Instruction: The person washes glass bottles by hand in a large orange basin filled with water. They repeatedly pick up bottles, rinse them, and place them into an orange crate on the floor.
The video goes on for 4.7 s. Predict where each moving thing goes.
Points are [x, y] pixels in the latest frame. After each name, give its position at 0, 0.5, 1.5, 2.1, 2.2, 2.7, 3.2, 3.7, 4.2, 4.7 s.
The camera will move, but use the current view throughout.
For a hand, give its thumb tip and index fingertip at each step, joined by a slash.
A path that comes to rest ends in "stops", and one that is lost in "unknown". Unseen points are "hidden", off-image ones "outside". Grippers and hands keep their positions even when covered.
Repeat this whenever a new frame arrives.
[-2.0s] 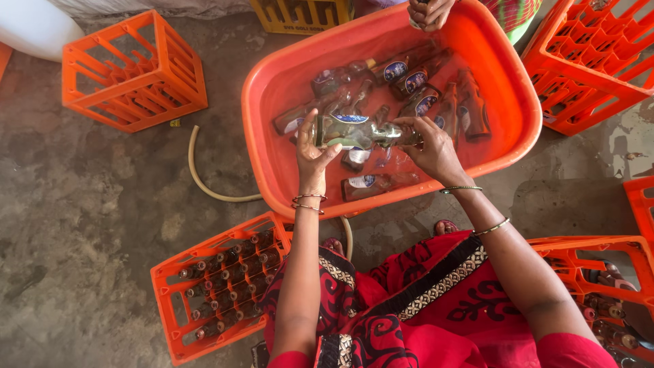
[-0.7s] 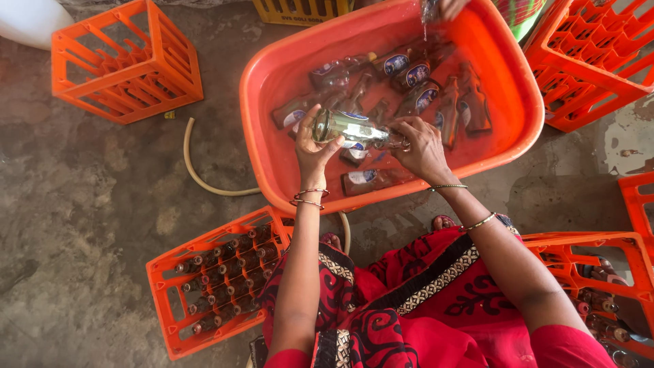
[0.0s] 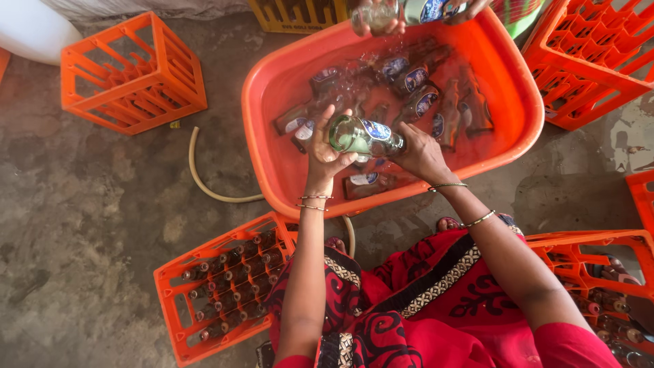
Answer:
clear glass soda bottle with blue label: [368, 138] [340, 133] [239, 292] [299, 262] [301, 262] hidden hidden hidden hidden hidden
clear glass soda bottle with blue label: [373, 183] [373, 183] [373, 183] [373, 183] [373, 183] [373, 183] [373, 183] [376, 180] [378, 177] [389, 153]
left hand: [354, 156]/[331, 109] [376, 154]/[369, 128] [262, 301]/[244, 294] [294, 276]/[283, 260] [296, 267]/[289, 261] [306, 252]/[304, 249] [284, 241]/[280, 238] [382, 179]/[377, 165] [372, 197]/[364, 181] [380, 179]/[353, 154]
right hand: [388, 153]/[399, 135] [353, 164]/[352, 129] [375, 194]/[383, 179] [383, 192]/[391, 181] [383, 193]/[391, 182] [385, 197]/[389, 181] [370, 202]/[380, 180] [369, 176]/[376, 165] [388, 147]/[394, 135] [420, 121]/[430, 109]

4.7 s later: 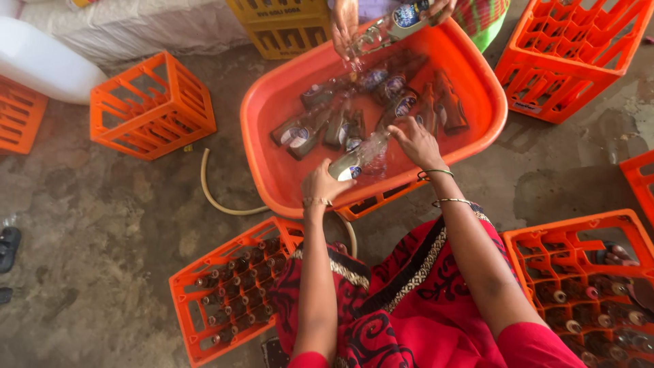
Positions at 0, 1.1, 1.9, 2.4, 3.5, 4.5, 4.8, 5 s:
clear glass soda bottle with blue label: [361, 157] [353, 146] stops
left hand: [356, 183]/[332, 162] [310, 137]/[320, 147] [313, 138]/[323, 145] [302, 140]/[316, 140] [303, 142]/[322, 145] stops
right hand: [385, 125]/[395, 114] [378, 149]/[385, 131] [384, 152]/[388, 134] [383, 155]/[388, 137] stops

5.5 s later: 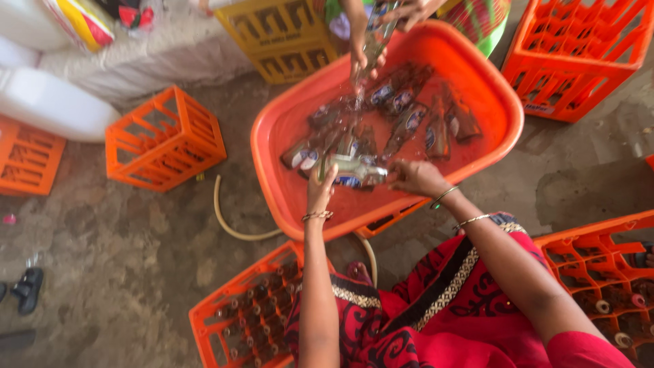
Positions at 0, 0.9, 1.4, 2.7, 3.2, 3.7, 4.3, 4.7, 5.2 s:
clear glass soda bottle with blue label: [358, 171] [377, 191] [377, 192] [362, 181] [367, 152] [365, 164] [350, 168] stops
left hand: [331, 165]/[330, 164] [355, 208]/[354, 182] [364, 206]/[354, 185] [360, 179]/[353, 170] [320, 157]/[336, 153] [323, 163]/[335, 166] [306, 160]/[314, 159] [308, 161]/[318, 161] [308, 164]/[319, 159]
right hand: [385, 187]/[389, 167] [398, 194]/[393, 176] [401, 189]/[396, 173] [357, 180]/[363, 164] [403, 119]/[402, 127] [393, 129]/[401, 144] [383, 167]/[385, 151] [383, 166]/[389, 150] [387, 166]/[395, 153]

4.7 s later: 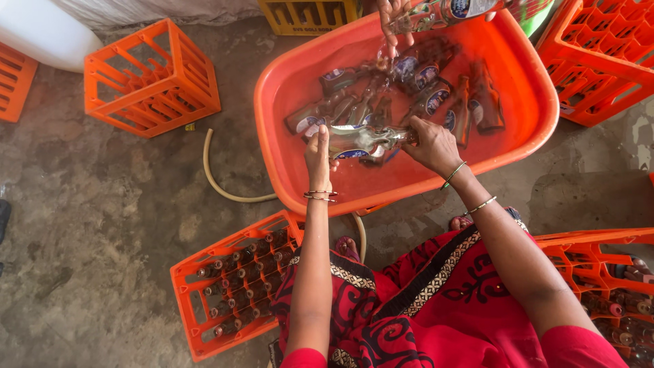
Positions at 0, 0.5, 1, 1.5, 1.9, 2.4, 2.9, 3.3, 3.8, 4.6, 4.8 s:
clear glass soda bottle with blue label: [366, 141] [366, 138] [362, 133] [327, 133] [153, 245] [293, 291] hidden hidden hidden hidden hidden
left hand: [321, 129]/[329, 129] [321, 131]/[332, 128] [315, 133]/[330, 122] [371, 141]/[364, 122] [196, 244]/[193, 238] [291, 324]/[275, 299] [315, 283]/[311, 282] [319, 276]/[316, 272] [313, 279]/[309, 275] [377, 176]/[373, 160] [363, 178]/[357, 172]
right hand: [399, 145]/[409, 129] [403, 146]/[413, 133] [397, 151]/[405, 135] [355, 158]/[353, 118] [394, 169]/[391, 169] [430, 160]/[429, 166] [409, 168]/[406, 171] [391, 168]/[391, 168] [372, 171]/[372, 169] [372, 168]/[376, 160] [363, 166]/[368, 144]

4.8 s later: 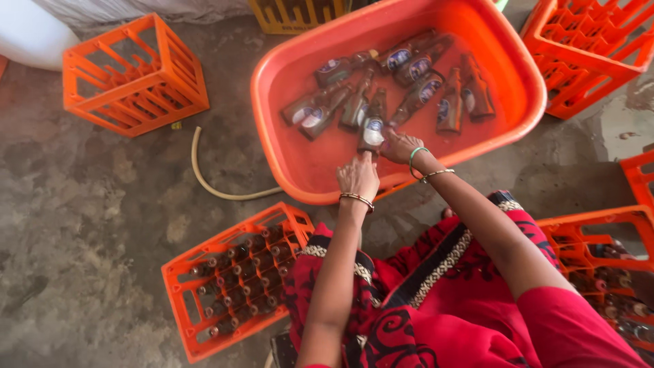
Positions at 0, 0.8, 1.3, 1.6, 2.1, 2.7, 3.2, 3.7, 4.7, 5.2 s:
clear glass soda bottle with blue label: [374, 123] [377, 101] [370, 119] [338, 135] [384, 137] [386, 123] [360, 131] [361, 138] [356, 143] [370, 141]
left hand: [373, 166]/[366, 160] [390, 158]/[377, 151] [365, 123]/[365, 118] [355, 129]/[332, 118] [388, 150]/[371, 138] [331, 126]/[354, 123] [318, 134]/[319, 124] [311, 137]/[319, 137] [326, 139]/[316, 126] [320, 146]/[334, 143]
right hand: [374, 153]/[377, 131] [364, 112]/[378, 91] [401, 110]/[385, 111] [397, 113]/[400, 93] [370, 143]/[376, 125] [434, 99]/[416, 102] [407, 116]/[406, 136] [390, 149]/[401, 125] [387, 167]/[391, 141] [393, 151]/[398, 122]

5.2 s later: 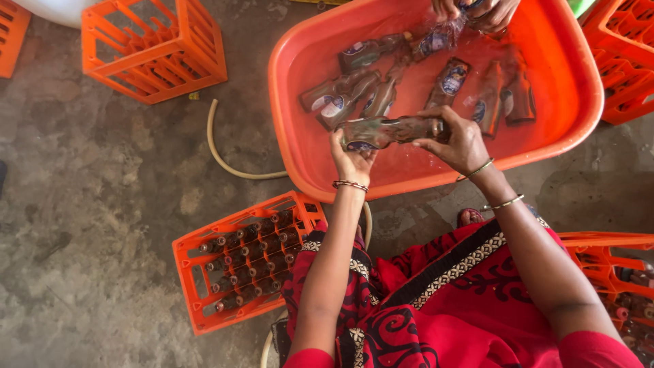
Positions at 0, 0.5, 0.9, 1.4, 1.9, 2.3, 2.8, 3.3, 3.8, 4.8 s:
clear glass soda bottle with blue label: [390, 131] [375, 130] stops
left hand: [337, 130]/[353, 127] [326, 124]/[334, 118] [328, 123]/[330, 113] [329, 122]/[328, 112] [330, 122]/[329, 111] [330, 124]/[326, 108] stops
right hand: [414, 145]/[424, 114] [406, 154]/[413, 123] [406, 156]/[412, 125] stops

